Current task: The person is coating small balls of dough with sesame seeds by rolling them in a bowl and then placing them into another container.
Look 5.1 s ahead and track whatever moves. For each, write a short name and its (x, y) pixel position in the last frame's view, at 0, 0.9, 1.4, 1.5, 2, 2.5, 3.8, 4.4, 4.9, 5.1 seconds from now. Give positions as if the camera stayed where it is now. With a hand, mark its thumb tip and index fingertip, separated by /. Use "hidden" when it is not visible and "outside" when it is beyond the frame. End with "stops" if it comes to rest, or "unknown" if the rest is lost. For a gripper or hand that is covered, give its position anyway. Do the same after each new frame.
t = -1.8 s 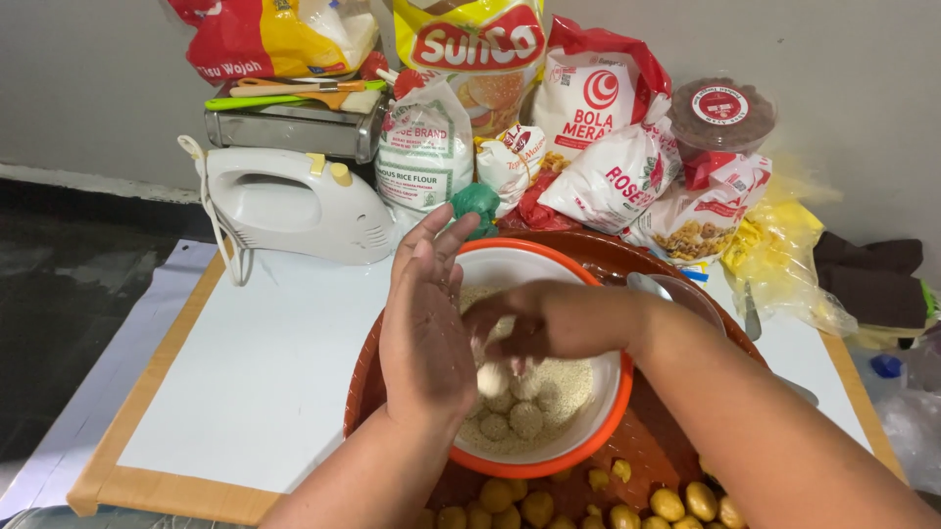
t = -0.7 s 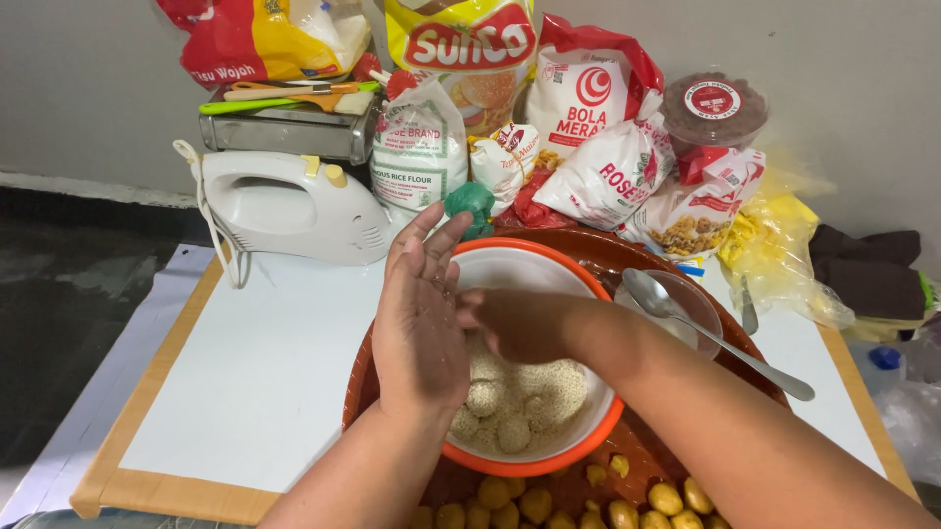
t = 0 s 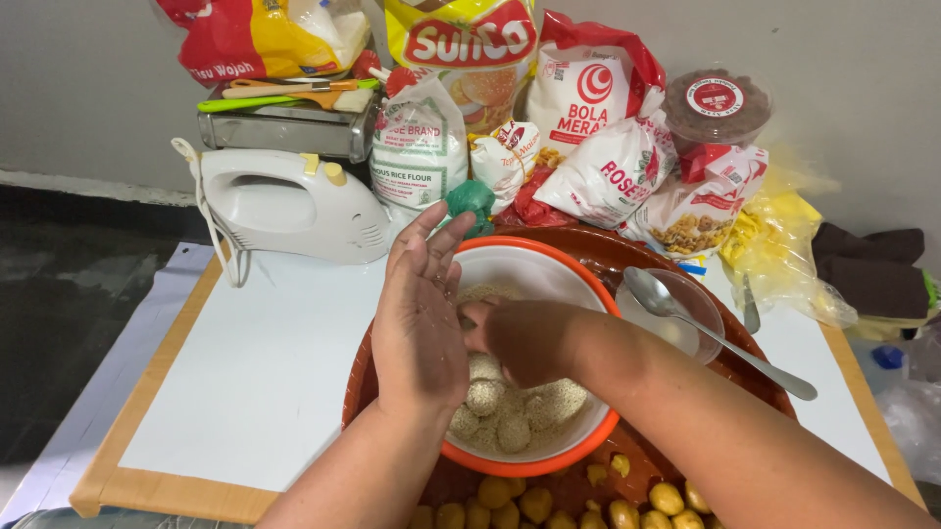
small dough ball: hidden (490, 330) hidden hidden hidden (490, 357) (517, 346) (512, 347) stops
left hand: (417, 243)/(442, 205) (425, 243)/(449, 206) stops
right hand: (505, 366)/(467, 353) (518, 382)/(513, 359) (506, 364)/(498, 334) (521, 378)/(516, 346) (501, 371)/(494, 350) (505, 376)/(486, 350) (522, 366)/(505, 331) (517, 321)/(511, 310) (528, 384)/(500, 359) (523, 370)/(497, 345)

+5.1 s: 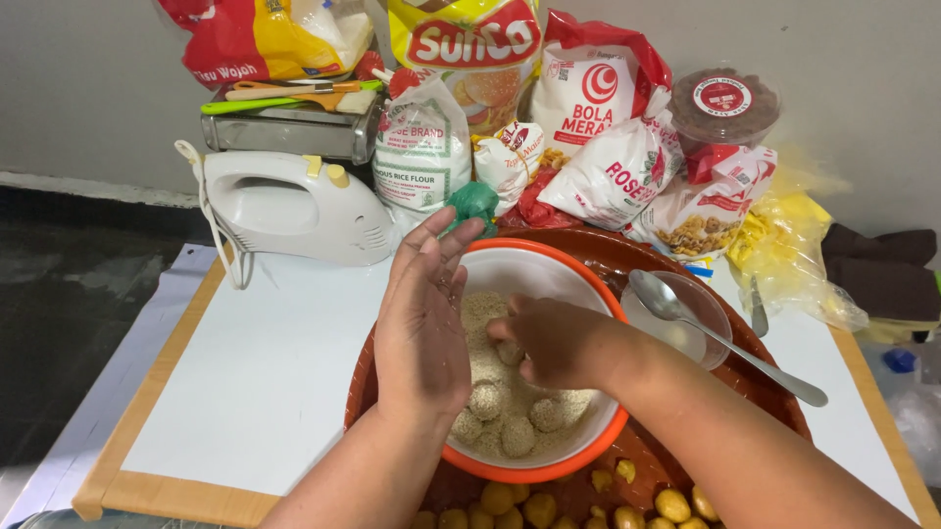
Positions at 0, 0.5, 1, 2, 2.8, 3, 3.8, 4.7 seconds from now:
small dough ball: (509, 351) hidden hidden hidden hidden (537, 359) stops
left hand: (430, 245)/(448, 210) (406, 244)/(418, 202) (411, 246)/(430, 207) (413, 244)/(431, 209) (424, 246)/(442, 213) (427, 244)/(442, 213) (431, 246)/(448, 214) (433, 248)/(453, 215)
right hand: (526, 373)/(500, 347) (494, 312)/(466, 302) (514, 328)/(520, 316) (526, 361)/(517, 345) (491, 355)/(470, 336) (513, 343)/(506, 327) (548, 334)/(531, 323) (538, 278)/(520, 298)

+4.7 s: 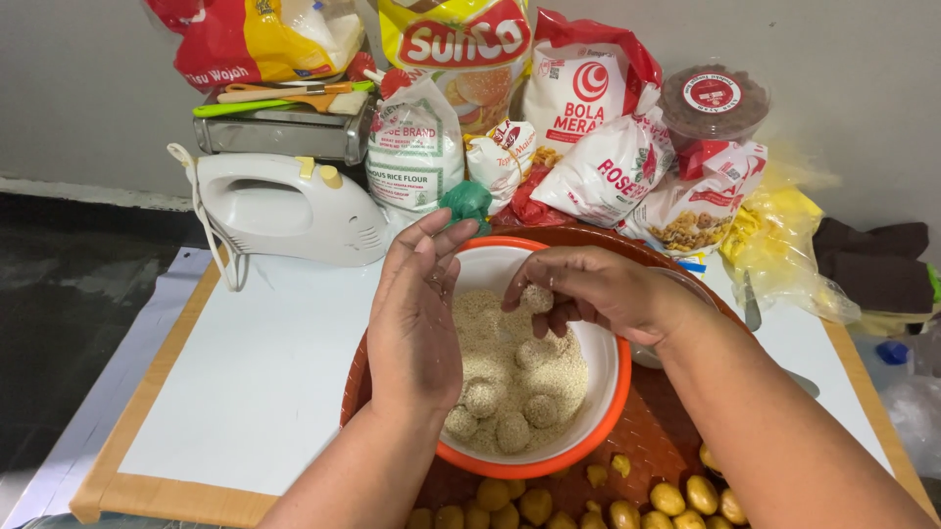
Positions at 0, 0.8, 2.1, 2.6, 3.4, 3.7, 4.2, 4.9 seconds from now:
small dough ball: (538, 298) (542, 302) hidden hidden (525, 318) stops
right hand: (529, 274)/(512, 295) (530, 284)/(514, 297) (487, 322)/(483, 329) (488, 317)/(484, 314) (509, 306)/(502, 307) (515, 312)/(500, 308) (514, 297)/(501, 306) (515, 303)/(498, 303)

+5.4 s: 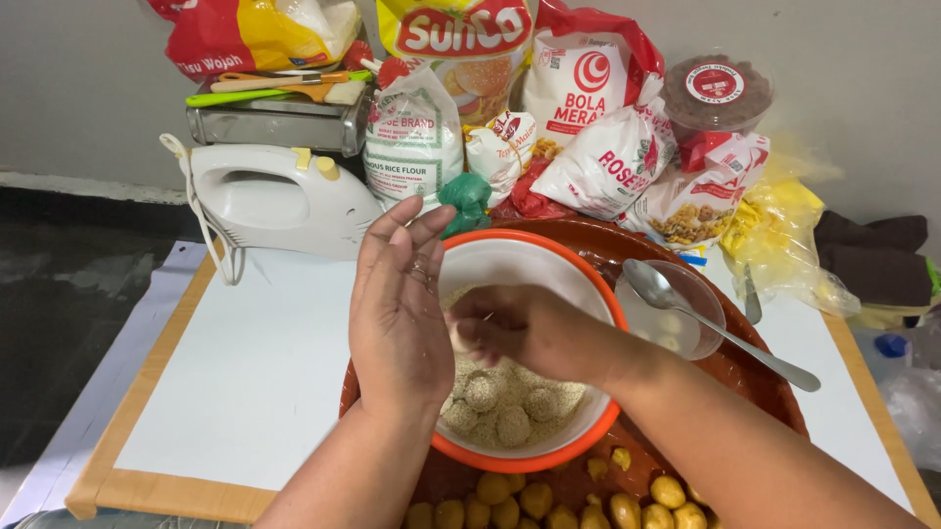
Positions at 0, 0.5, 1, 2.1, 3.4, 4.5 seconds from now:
left hand: (401, 238)/(415, 201) (402, 238)/(419, 202) (398, 239)/(409, 202) (435, 240)/(451, 208) (421, 226)/(489, 194) (433, 222)/(508, 201)
right hand: (462, 327)/(451, 332) (478, 353)/(472, 360) (460, 308)/(457, 287) (522, 332)/(511, 338) (543, 302)/(522, 291) (554, 310)/(527, 301)

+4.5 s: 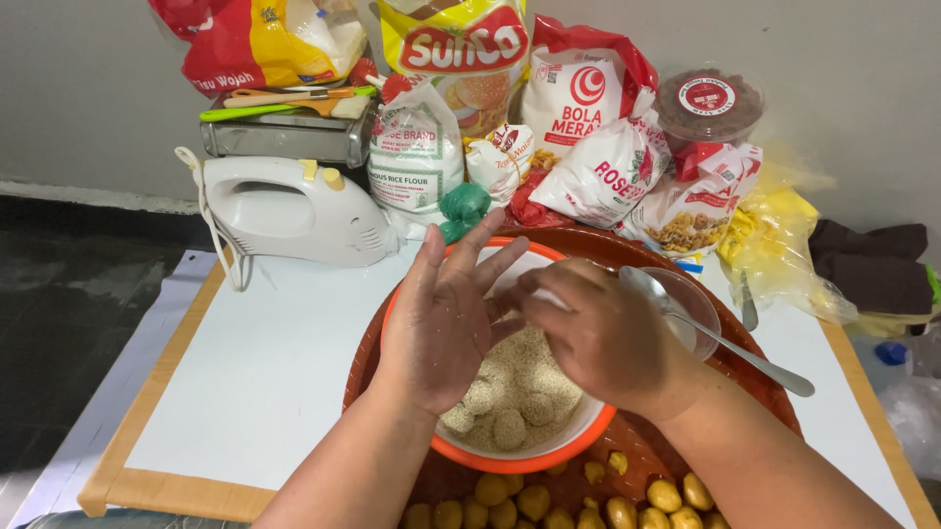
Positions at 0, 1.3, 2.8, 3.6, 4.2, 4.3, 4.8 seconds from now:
left hand: (431, 228)/(504, 208) (443, 232)/(517, 227) (478, 258)/(501, 223) (498, 290)/(518, 244) (597, 373)/(602, 310) (607, 412)/(597, 357) (589, 442)/(572, 437)
right hand: (550, 313)/(523, 304) (525, 334)/(467, 306) (543, 325)/(583, 343) (524, 338)/(539, 340) (644, 289)/(632, 254) (701, 295)/(696, 253) (728, 358)/(730, 338)

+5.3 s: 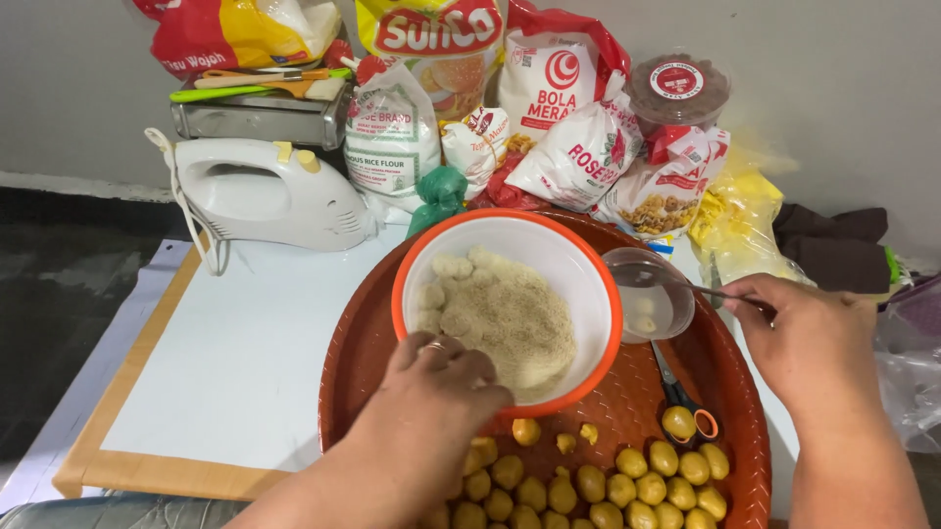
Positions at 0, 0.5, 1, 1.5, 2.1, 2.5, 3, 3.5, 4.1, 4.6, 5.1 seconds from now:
white bowl with orange rim: (507, 313) (487, 305) stops
metal spoon: (701, 289) (690, 305) (683, 298) (687, 308) (701, 315) (699, 314) (698, 314) (699, 314) (698, 315) (695, 316) (707, 282)
small dough ball: (643, 306) (634, 310) (626, 313) (618, 317) (623, 314) (622, 313) (622, 312) (623, 313) (624, 315) (620, 312) (628, 264)
left hand: (454, 430)/(501, 406) (370, 377)/(414, 355) (450, 317)/(484, 283) (464, 278)/(470, 240) (457, 270)/(461, 235) stops
right hand: (732, 302)/(728, 299) (743, 316)/(722, 322) (739, 318)/(719, 323) (732, 314)/(721, 325) (740, 321)/(739, 312) (747, 316)/(742, 314) (746, 316)/(742, 312) (747, 315)/(746, 314) (746, 317)/(749, 318) (737, 324)/(732, 325) (754, 293)/(754, 286)

